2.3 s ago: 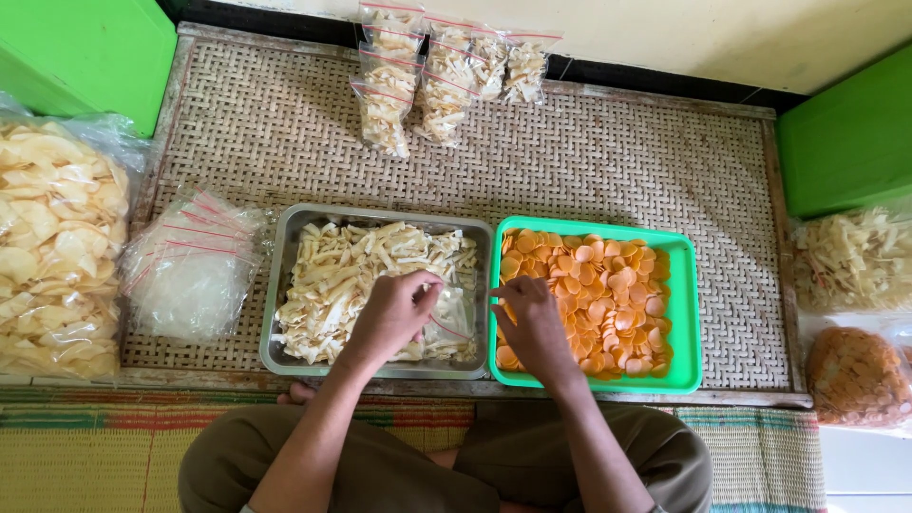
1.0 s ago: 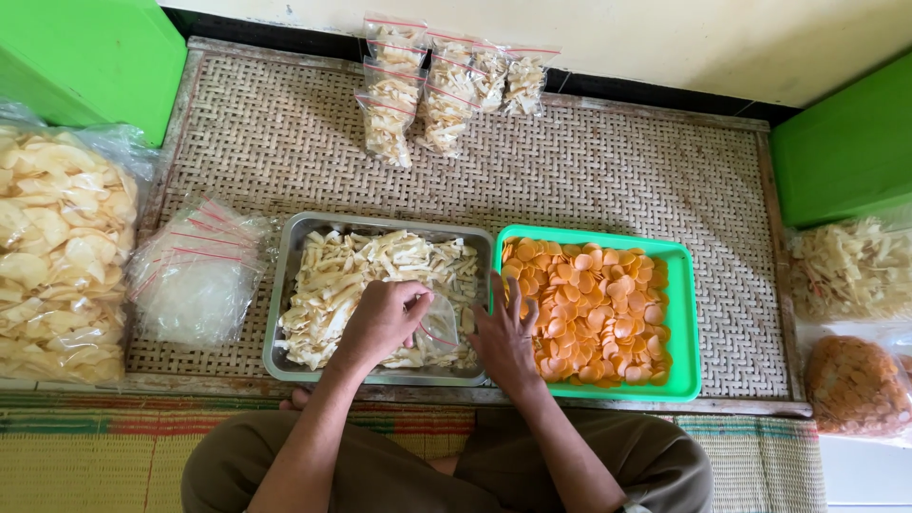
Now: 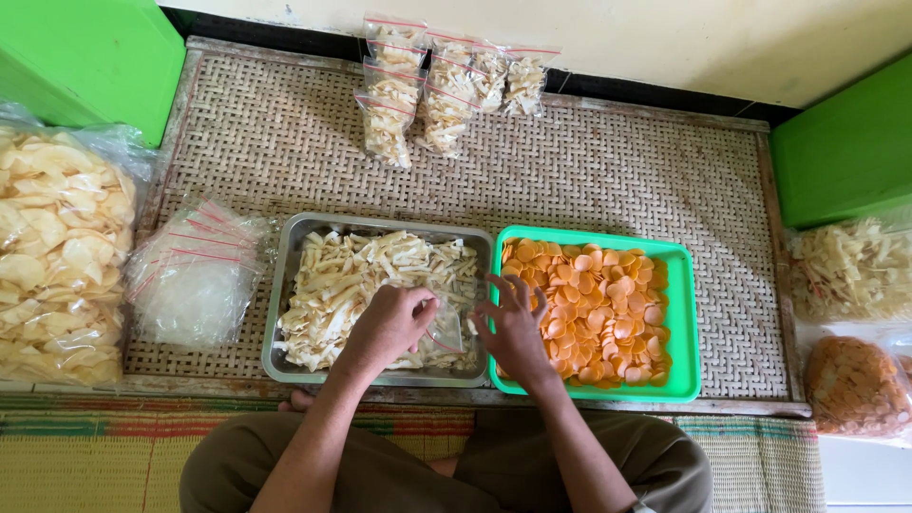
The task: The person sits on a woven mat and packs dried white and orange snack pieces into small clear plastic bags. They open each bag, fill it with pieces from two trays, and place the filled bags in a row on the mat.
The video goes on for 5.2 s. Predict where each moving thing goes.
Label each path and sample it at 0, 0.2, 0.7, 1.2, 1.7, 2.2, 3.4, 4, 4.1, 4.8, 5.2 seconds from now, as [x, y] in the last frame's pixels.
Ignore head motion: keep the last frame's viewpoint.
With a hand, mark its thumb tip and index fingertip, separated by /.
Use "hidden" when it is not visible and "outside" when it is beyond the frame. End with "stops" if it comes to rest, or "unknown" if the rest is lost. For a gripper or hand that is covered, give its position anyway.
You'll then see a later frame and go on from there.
small clear zip bag: [446, 325] [452, 334] [448, 329] [445, 316] [437, 309] [447, 315] [454, 323] [458, 321] [457, 321] [455, 322] [431, 296]
white snack piece: hidden [483, 306] [453, 318] hidden hidden hidden hidden hidden hidden hidden hidden
left hand: [435, 307]/[435, 311] [445, 311]/[441, 315] [445, 308]/[439, 314] [429, 301]/[430, 308] [424, 290]/[427, 289] [432, 302]/[435, 303] [442, 311]/[448, 311] [450, 323]/[453, 315] [442, 319]/[441, 323] [440, 317]/[445, 316] [409, 287]/[412, 284]
right hand: [475, 318]/[479, 317] [491, 301]/[489, 301] [453, 327]/[458, 328] [495, 302]/[493, 294] [467, 332]/[465, 329] [497, 308]/[494, 308] [460, 337]/[472, 341] [475, 339]/[476, 348] [475, 338]/[474, 346] [469, 332]/[467, 333] [480, 313]/[477, 302]

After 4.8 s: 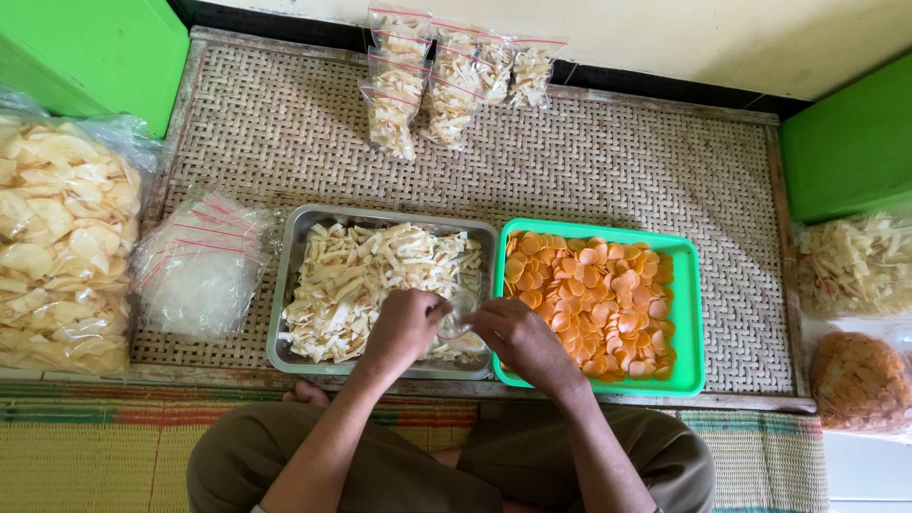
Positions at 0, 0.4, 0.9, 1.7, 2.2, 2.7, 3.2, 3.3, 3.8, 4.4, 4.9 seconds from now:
small clear zip bag: [456, 316] [431, 290] [417, 260] [430, 273] [434, 279] [443, 286] [448, 291] [447, 290] [446, 283] [457, 297] [434, 275]
white snack piece: hidden hidden hidden hidden hidden [471, 323] [457, 309] [448, 302] hidden hidden hidden
left hand: [441, 311]/[446, 310] [409, 280]/[413, 277] [391, 250]/[399, 248] [406, 263]/[416, 269] [409, 271]/[418, 283] [422, 279]/[422, 275] [435, 286]/[429, 286] [434, 289]/[430, 287] [422, 280]/[415, 280] [448, 290]/[444, 285] [412, 263]/[417, 260]
right hand: [470, 326]/[468, 327] [481, 307]/[479, 296] [456, 308]/[444, 290] [448, 317]/[444, 296] [450, 336]/[459, 319] [484, 321]/[484, 316] [465, 304]/[465, 305] [461, 303]/[460, 303] [487, 292]/[481, 279] [475, 304]/[467, 309] [467, 319]/[460, 305]

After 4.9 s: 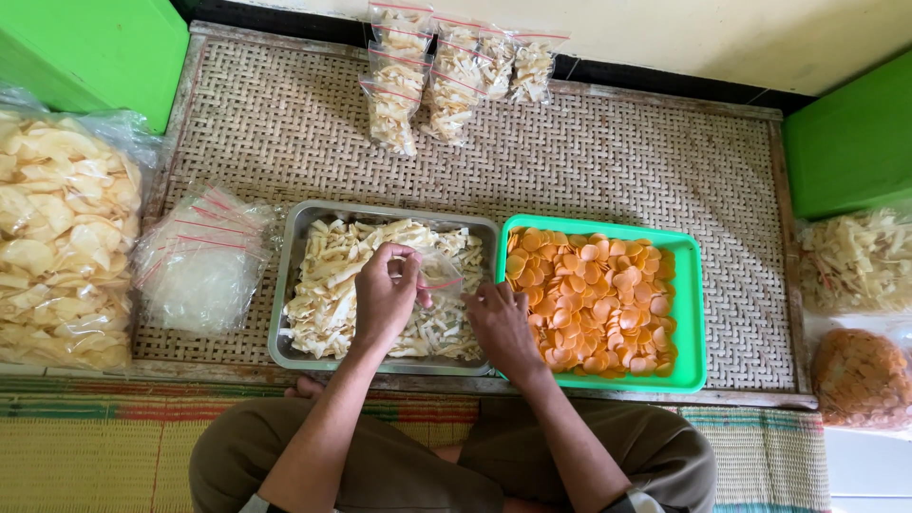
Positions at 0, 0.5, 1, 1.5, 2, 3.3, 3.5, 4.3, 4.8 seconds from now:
small clear zip bag: [437, 272] [445, 274] [461, 288] [477, 312] [470, 312] [456, 268] [458, 269] [465, 281] [483, 296]
white snack piece: hidden hidden hidden hidden hidden hidden hidden [488, 328] [501, 311]
left hand: [415, 260]/[420, 257] [417, 266]/[422, 257] [434, 278]/[438, 267] [469, 294]/[472, 299] [461, 294]/[462, 294] [425, 264]/[431, 257] [429, 264]/[433, 256] [440, 274]/[446, 269] [465, 287]/[471, 285]
right hand: [470, 316]/[463, 302] [472, 316]/[472, 315] [503, 317]/[499, 317] [494, 315]/[496, 316] [474, 324]/[474, 314] [484, 314]/[476, 307] [482, 313]/[477, 312] [508, 333]/[501, 332] [513, 319]/[510, 313]

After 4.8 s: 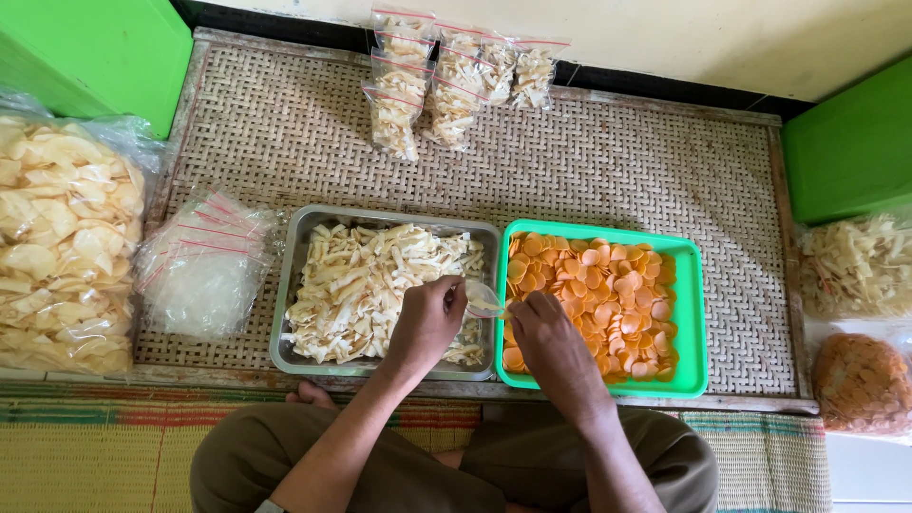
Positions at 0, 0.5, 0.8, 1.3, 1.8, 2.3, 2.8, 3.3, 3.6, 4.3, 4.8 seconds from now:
small clear zip bag: [482, 299] [476, 308] [473, 310] [476, 304] [477, 299] [461, 285] [464, 283] [468, 286] [468, 290] [479, 303] [483, 314]
left hand: [464, 290]/[470, 288] [466, 299]/[473, 294] [463, 301]/[469, 295] [457, 295]/[461, 292] [454, 293]/[459, 292] [430, 279]/[433, 272] [436, 274]/[438, 266] [442, 279]/[446, 275] [442, 281]/[447, 277] [459, 295]/[460, 292] [473, 305]/[476, 304]
right hand: [512, 322]/[509, 315] [487, 308]/[491, 308] [485, 302]/[486, 301] [494, 300]/[492, 297] [500, 296]/[487, 290] [476, 328]/[472, 315] [463, 333]/[463, 330] [453, 333]/[455, 326] [457, 333]/[463, 335] [509, 308]/[505, 305] [498, 319]/[489, 318]

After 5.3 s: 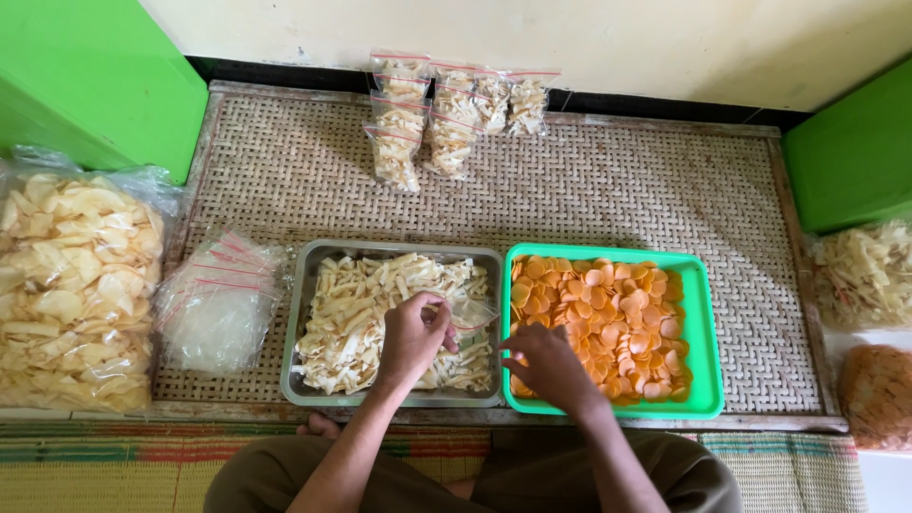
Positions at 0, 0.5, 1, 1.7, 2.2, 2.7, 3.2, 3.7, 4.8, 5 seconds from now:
small clear zip bag: [472, 313] [468, 307] [468, 309] [468, 313] [467, 315] [461, 320] [463, 310] [456, 301] stops
left hand: [448, 310]/[452, 307] [440, 304]/[445, 302] [444, 306]/[447, 301] [453, 307]/[456, 308] [453, 307]/[459, 309] [447, 302]/[437, 312] [444, 302]/[443, 301] [436, 295]/[436, 297] [444, 302]/[445, 301] [443, 302]/[444, 302]
right hand: [501, 361]/[499, 352] [482, 348]/[476, 349] [479, 351]/[482, 353] [483, 318]/[481, 311] [473, 336]/[474, 321] [475, 341]/[474, 344] [482, 331]/[478, 316] [449, 355]/[443, 337] [473, 306]/[471, 300] [472, 304]/[474, 301]

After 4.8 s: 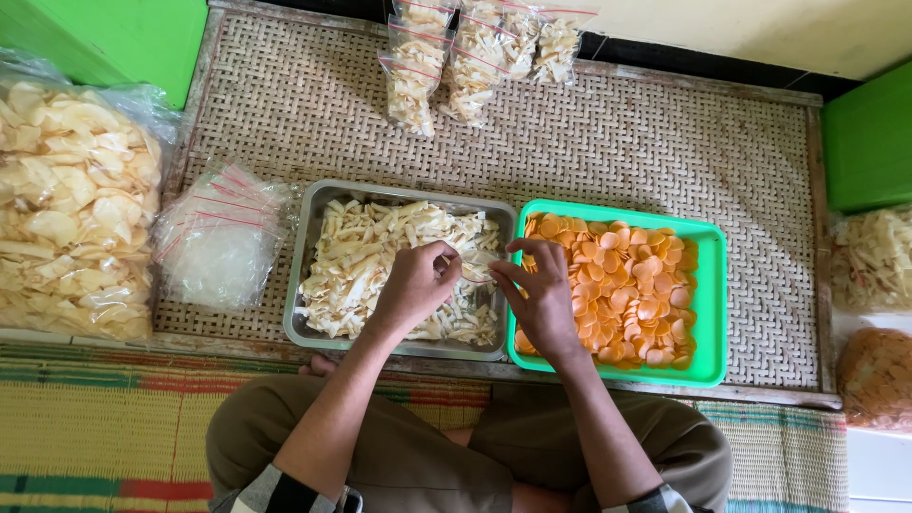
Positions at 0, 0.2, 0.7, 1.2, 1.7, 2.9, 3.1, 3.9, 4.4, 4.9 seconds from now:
white snack piece: hidden hidden hidden hidden hidden hidden hidden hidden [494, 288] [475, 281]
left hand: [463, 266]/[463, 265] [462, 266]/[462, 265] [456, 263]/[457, 267] [449, 257]/[452, 261] [446, 270]/[448, 265] [445, 260]/[444, 254] [445, 260]/[446, 260] [453, 263]/[453, 261] [458, 266]/[456, 266] [465, 271]/[462, 272]
right hand: [493, 272]/[492, 266] [492, 270]/[494, 267] [516, 268]/[512, 259] [464, 325]/[466, 317] [468, 319]/[469, 312] [470, 307]/[463, 316] [469, 305]/[467, 312] [480, 312]/[475, 311] [503, 291]/[495, 287] [487, 285]/[481, 280]

